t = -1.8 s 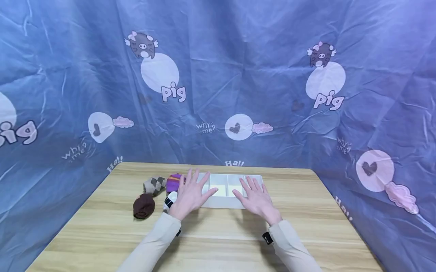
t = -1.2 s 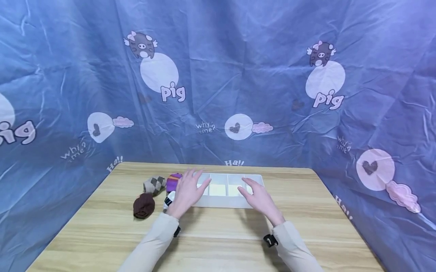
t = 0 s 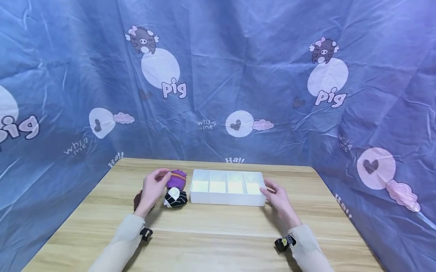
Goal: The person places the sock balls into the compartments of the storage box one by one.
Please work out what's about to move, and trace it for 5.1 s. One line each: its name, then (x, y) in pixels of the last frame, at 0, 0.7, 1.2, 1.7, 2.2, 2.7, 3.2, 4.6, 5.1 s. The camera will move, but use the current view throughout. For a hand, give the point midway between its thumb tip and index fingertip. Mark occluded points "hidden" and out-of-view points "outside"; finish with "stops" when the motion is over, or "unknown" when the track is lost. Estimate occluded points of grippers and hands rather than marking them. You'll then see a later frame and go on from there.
dark brown sock ball: (138, 200) (138, 200) (145, 201) (145, 201) (148, 193) (159, 186) (172, 183) (200, 177) (200, 181)
left hand: (172, 173) (148, 186) (149, 197) (148, 197) (151, 188) (160, 182) (174, 179) (204, 173) (205, 173)

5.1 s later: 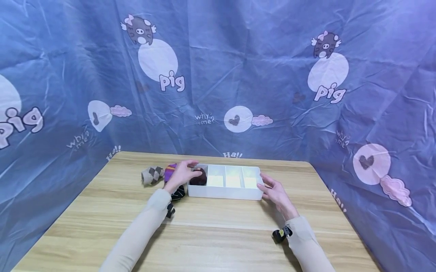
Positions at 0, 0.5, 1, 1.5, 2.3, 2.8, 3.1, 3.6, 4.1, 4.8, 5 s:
black and white striped sock ball: (177, 193) (177, 193) (177, 193) (177, 193) (173, 196) (175, 189) (176, 181) (192, 172) (211, 171) (216, 180) (216, 180)
left hand: (203, 169) (193, 170) (182, 177) (176, 184) (177, 195) (177, 188) (178, 179) (192, 169) (212, 171) stops

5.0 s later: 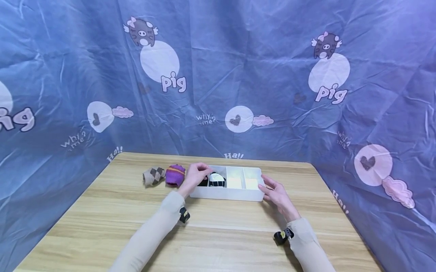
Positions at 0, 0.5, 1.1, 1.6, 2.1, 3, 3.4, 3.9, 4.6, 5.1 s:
left hand: (215, 171) (192, 168) (165, 166) (155, 165) (149, 164) (159, 168) (159, 169) (159, 172) (157, 167) (158, 165)

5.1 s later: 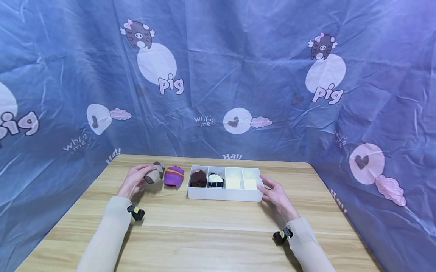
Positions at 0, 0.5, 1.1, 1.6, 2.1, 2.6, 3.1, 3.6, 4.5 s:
gray argyle sock ball: (155, 172) (157, 170) (164, 167) (174, 166) (186, 165) (195, 165) (205, 167) (217, 170) (232, 174)
left hand: (156, 167) (159, 164) (165, 162) (176, 161) (187, 158) (197, 158) (206, 163) (219, 166) (235, 172)

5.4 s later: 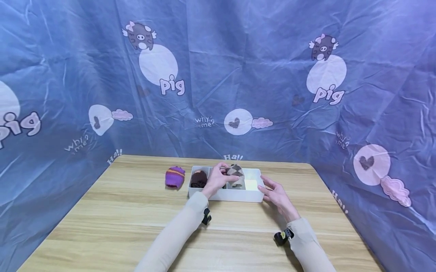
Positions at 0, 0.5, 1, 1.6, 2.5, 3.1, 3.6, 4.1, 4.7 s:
left hand: (239, 175) (238, 173) (234, 170) (222, 169) (184, 165) (171, 169) (177, 172) (179, 176) (179, 176)

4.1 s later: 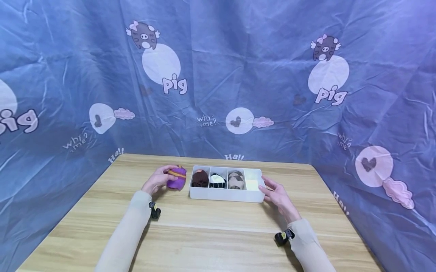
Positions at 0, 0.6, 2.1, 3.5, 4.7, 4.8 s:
purple sock ball with orange stripe: (176, 178) (176, 178) (200, 163) (228, 169) (250, 176) (250, 176)
left hand: (180, 175) (180, 175) (201, 155) (233, 166) (257, 173) (259, 174)

